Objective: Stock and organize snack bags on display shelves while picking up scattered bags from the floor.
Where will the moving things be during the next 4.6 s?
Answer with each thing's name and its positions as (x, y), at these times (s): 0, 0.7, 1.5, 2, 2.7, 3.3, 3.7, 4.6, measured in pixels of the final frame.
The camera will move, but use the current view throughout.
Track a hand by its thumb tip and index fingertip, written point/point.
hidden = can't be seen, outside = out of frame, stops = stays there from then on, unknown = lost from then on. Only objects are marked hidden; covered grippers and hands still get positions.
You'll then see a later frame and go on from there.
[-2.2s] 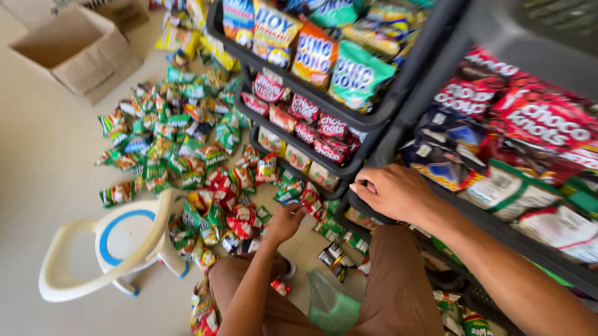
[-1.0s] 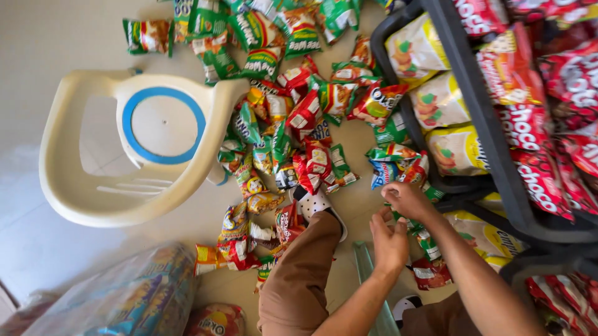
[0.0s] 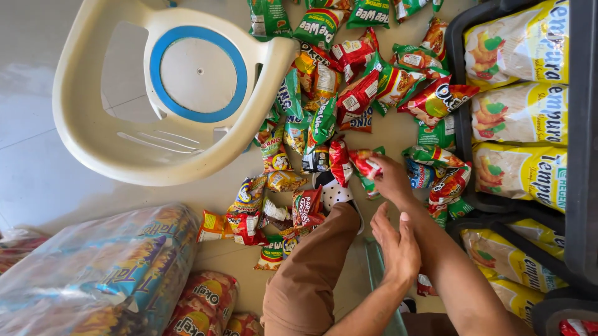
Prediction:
orange Ding Dong snack bag: (356, 119) (356, 119) (356, 119) (359, 127) (404, 193) (454, 218) (439, 217) outside
small red snack bag with white label: (365, 165) (366, 217) stops
small red Okeji snack bag: (340, 161) (340, 161) (372, 141) (349, 189) stops
left hand: (405, 215)/(384, 203) (392, 212)/(378, 202) (393, 212)/(379, 201) (391, 208)/(378, 200) (421, 210)/(373, 196) (407, 209)/(408, 208) (429, 215)/(420, 210) (538, 316)/(519, 272)
right hand: (376, 175)/(372, 152) (328, 179)/(321, 171) (340, 160)/(332, 140) (360, 150)/(353, 139) (447, 216)/(420, 207) (467, 200)/(458, 190) (467, 236)/(460, 218) (584, 323)/(554, 266)

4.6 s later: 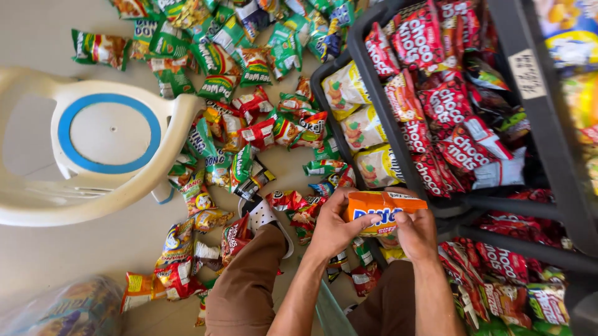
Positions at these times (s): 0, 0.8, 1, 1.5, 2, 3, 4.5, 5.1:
orange Ding Dong snack bag: (381, 215) outside outside outside outside outside hidden hidden
left hand: (377, 219)/(366, 197) (429, 335)/(429, 324) outside outside outside outside unknown
right hand: (400, 217)/(391, 192) outside/(449, 326) outside outside outside outside unknown

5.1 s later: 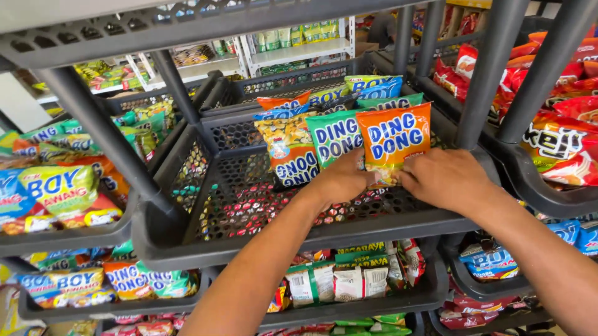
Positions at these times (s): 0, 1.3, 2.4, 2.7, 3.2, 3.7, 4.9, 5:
orange Ding Dong snack bag: (395, 142) (404, 154) hidden hidden hidden hidden hidden hidden
left hand: (376, 177)/(373, 159) outside outside outside outside outside outside outside
right hand: (401, 179)/(418, 182) outside outside outside outside outside outside outside

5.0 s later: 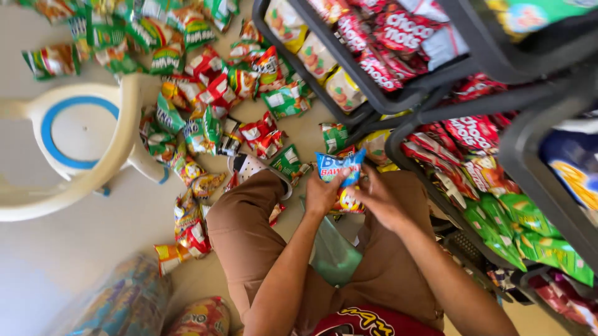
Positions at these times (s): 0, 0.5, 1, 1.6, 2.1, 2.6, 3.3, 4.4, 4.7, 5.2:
blue Boy Bawang snack bag: (342, 180) (354, 219) (348, 248) (352, 245) (350, 239) (349, 237) (348, 237) (355, 214) (352, 214) (350, 211)
left hand: (348, 171)/(335, 174) (369, 227)/(362, 216) (366, 254)/(364, 241) (368, 252)/(370, 250) (364, 246)/(363, 242) (361, 243)/(361, 239) (359, 242)/(359, 237) (375, 255)/(368, 239) (373, 253)/(367, 241) (368, 247)/(364, 235)
right hand: (350, 187)/(352, 169) (380, 242)/(371, 226) (387, 253)/(379, 245) (400, 238)/(387, 244) (384, 248)/(375, 241) (386, 260)/(377, 248) (385, 260)/(376, 247) (382, 251)/(379, 240) (387, 259)/(381, 242) (384, 263)/(375, 245)

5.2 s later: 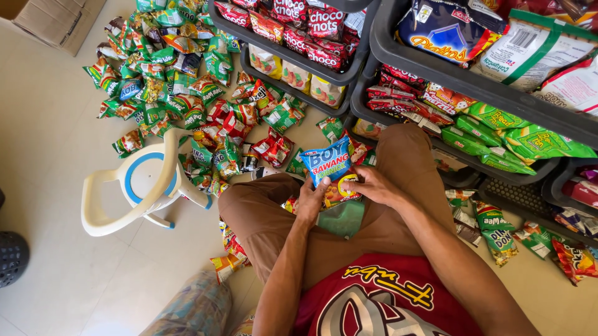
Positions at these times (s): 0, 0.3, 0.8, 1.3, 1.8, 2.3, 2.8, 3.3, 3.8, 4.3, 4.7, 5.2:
blue Boy Bawang snack bag: (332, 173) (334, 178) (333, 186) (341, 200) (337, 194) (343, 172) (357, 149) (565, 19) hidden hidden hidden hidden
left hand: (329, 178)/(328, 174) (331, 180)/(333, 178) (324, 173)/(325, 170) (336, 180)/(335, 180) (319, 174)/(324, 176) (342, 185)/(338, 179) (351, 161)/(350, 153) (459, 52)/(465, 36) outside outside outside outside
right hand: (343, 186)/(338, 178) (348, 177)/(345, 176) (343, 181)/(339, 180) (349, 172)/(349, 177) (341, 190)/(335, 181) (349, 174)/(348, 166) (364, 153)/(360, 145) (499, 43)/(496, 17) unknown

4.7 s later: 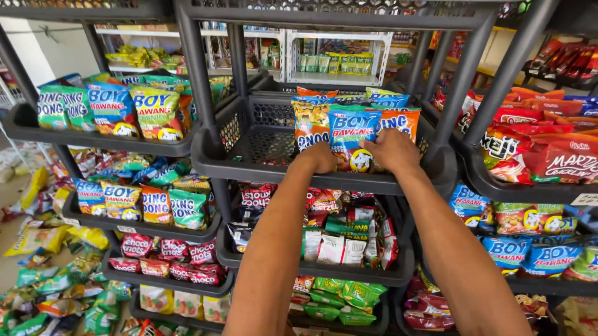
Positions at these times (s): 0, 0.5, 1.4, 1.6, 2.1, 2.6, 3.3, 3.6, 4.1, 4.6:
left hand: (339, 161)/(325, 160) (337, 155)/(328, 159) (315, 169)/(322, 170) (254, 284)/(254, 279) outside outside outside outside outside outside
right hand: (361, 144)/(379, 147) (373, 150)/(374, 150) (389, 136)/(388, 137) (396, 153)/(392, 158) outside outside outside outside outside outside

